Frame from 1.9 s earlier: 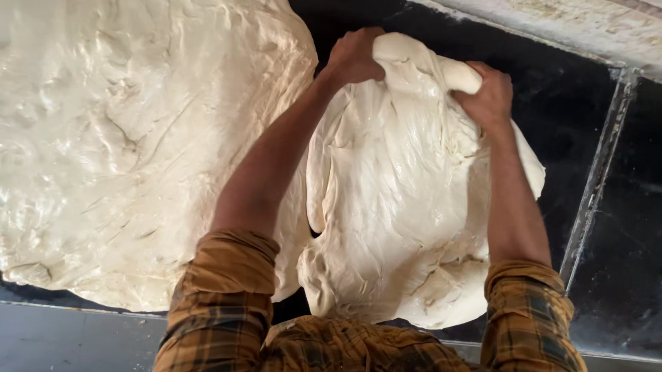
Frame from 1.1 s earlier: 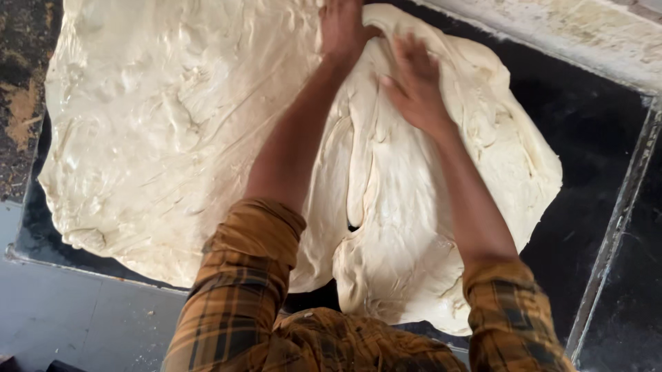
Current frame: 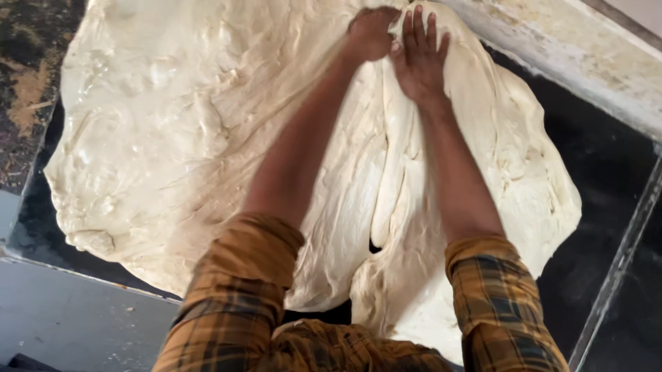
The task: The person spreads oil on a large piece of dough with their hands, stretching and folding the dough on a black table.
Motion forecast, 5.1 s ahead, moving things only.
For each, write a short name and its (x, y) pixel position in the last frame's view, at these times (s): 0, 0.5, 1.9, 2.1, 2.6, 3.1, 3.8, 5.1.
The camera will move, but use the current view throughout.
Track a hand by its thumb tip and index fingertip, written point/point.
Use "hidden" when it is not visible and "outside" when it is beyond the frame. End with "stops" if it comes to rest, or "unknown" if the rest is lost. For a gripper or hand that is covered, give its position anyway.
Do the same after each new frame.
large piece of pale dough: (460, 176) (448, 182) (471, 247) (471, 243) (464, 257) (459, 273) (462, 273) (464, 277)
left hand: (398, 35)/(403, 6) (372, 254)/(380, 207) (373, 280)/(355, 252) (353, 277)/(335, 251) (348, 331)/(347, 289) (355, 312)/(344, 269) (319, 317)/(321, 292) (354, 320)/(364, 290)
right hand: (391, 39)/(411, 10) outside (372, 234)/(379, 218) (346, 235)/(355, 222) (340, 257)/(355, 226) (352, 268)/(358, 228) (331, 331)/(356, 279) (347, 350)/(350, 315)

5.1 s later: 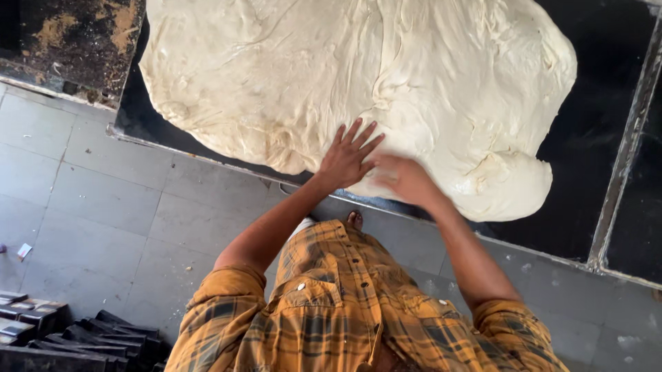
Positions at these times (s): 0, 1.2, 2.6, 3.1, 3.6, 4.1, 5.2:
large piece of pale dough: (460, 93) (445, 84) (457, 111) (455, 103) (460, 103) (455, 103) (459, 80)
left hand: (377, 163)/(382, 137) (373, 127)/(364, 103) (454, 240)/(485, 210) (459, 238)/(466, 208) (458, 197)/(463, 159) (454, 130)/(459, 93) (491, 1)/outside
right hand: (373, 183)/(373, 162) (373, 50)/(384, 31) (485, 193)/(495, 181) (455, 126)/(472, 114) (439, 111)/(465, 75) (456, 90)/(469, 65) outside

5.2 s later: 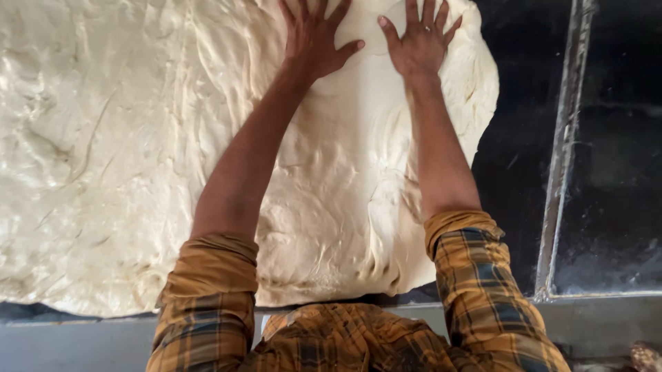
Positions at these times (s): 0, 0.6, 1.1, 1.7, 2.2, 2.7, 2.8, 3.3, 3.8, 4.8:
large piece of pale dough: (357, 139) (363, 144) (352, 145) (359, 144) (368, 167) (362, 206) (365, 198) (368, 198) (384, 204) (372, 202)
left hand: (365, 46)/outside (385, 41)/outside (352, 94)/(331, 37) (432, 245)/(430, 196) (432, 248)/(426, 195) (429, 299)/(438, 262) (420, 300)/(434, 263) (388, 285)/(412, 275) (449, 312)/(443, 281) (424, 319)/(436, 287)
right hand: (382, 21)/outside (368, 10)/outside (424, 33)/(432, 4) (457, 33)/(470, 12) unknown

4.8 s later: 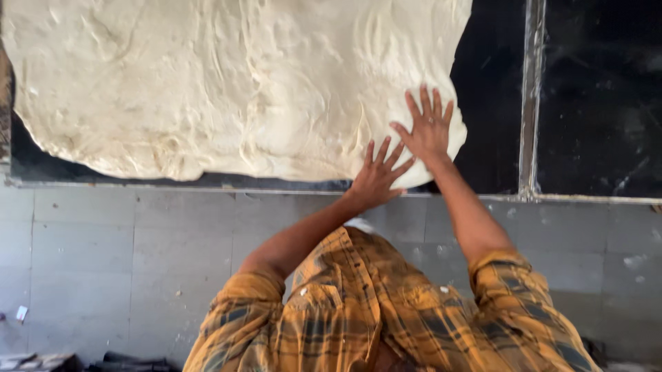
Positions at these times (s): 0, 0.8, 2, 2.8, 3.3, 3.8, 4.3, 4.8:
large piece of pale dough: (352, 77) (350, 80) (333, 49) (302, 46) (308, 29) (304, 21) (322, 41) (337, 61)
left hand: (405, 196)/(413, 160) (315, 164)/(306, 143) (248, 53)/(234, 27) (259, 66)/(246, 28) (256, 64)/(244, 32) (249, 66)/(225, 28) (258, 90)/(244, 55) (295, 152)/(284, 111)
right hand: (392, 128)/(408, 96) (271, 126)/(279, 81) (253, 72)/(252, 49) outside outside unknown

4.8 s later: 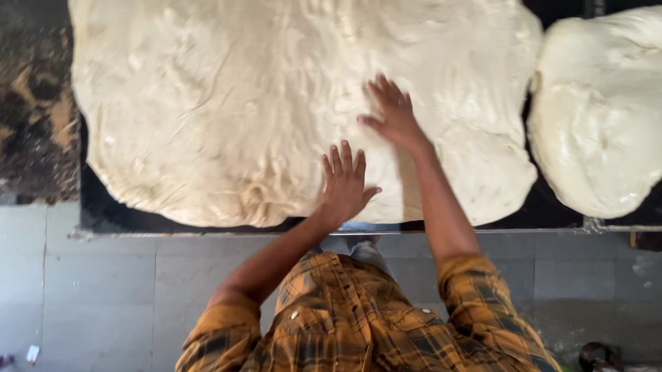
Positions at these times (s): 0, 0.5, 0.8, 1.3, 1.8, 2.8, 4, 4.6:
large piece of pale dough: (424, 103) (420, 115) (424, 111) (425, 102) (417, 110) (391, 128) stops
smaller lump of pale dough: (602, 109) (602, 109) (602, 109) (602, 109) (602, 109) (578, 132) (592, 114) (567, 105)
left hand: (383, 192)/(368, 151) (430, 193)/(413, 158) (446, 195)/(434, 163) (414, 160)/(403, 125) (412, 161)/(400, 126) (567, 175)/(579, 159) (538, 239)/(536, 202) (579, 72)/(543, 43)
right hand: (360, 118)/(374, 80) (433, 165)/(435, 134) (452, 156)/(468, 125) (383, 88)/(400, 53) (401, 78)/(407, 43) (590, 176)/(593, 158) (494, 124)/(496, 91) (536, 45)/(547, 9)

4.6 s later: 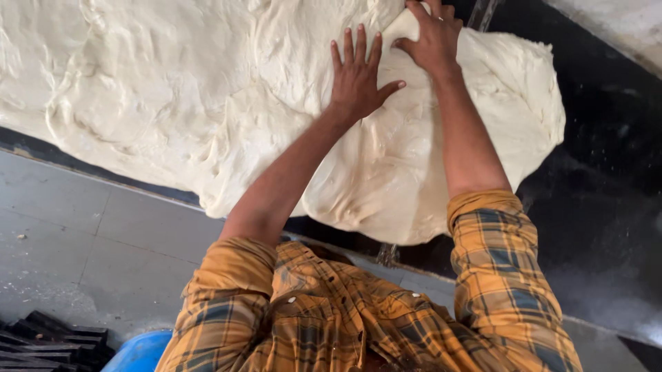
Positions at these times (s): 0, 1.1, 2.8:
left hand: (404, 86)/(377, 35) outside (436, 5)/outside
right hand: (397, 46)/(411, 4) (430, 4)/outside (461, 139)/(488, 114)

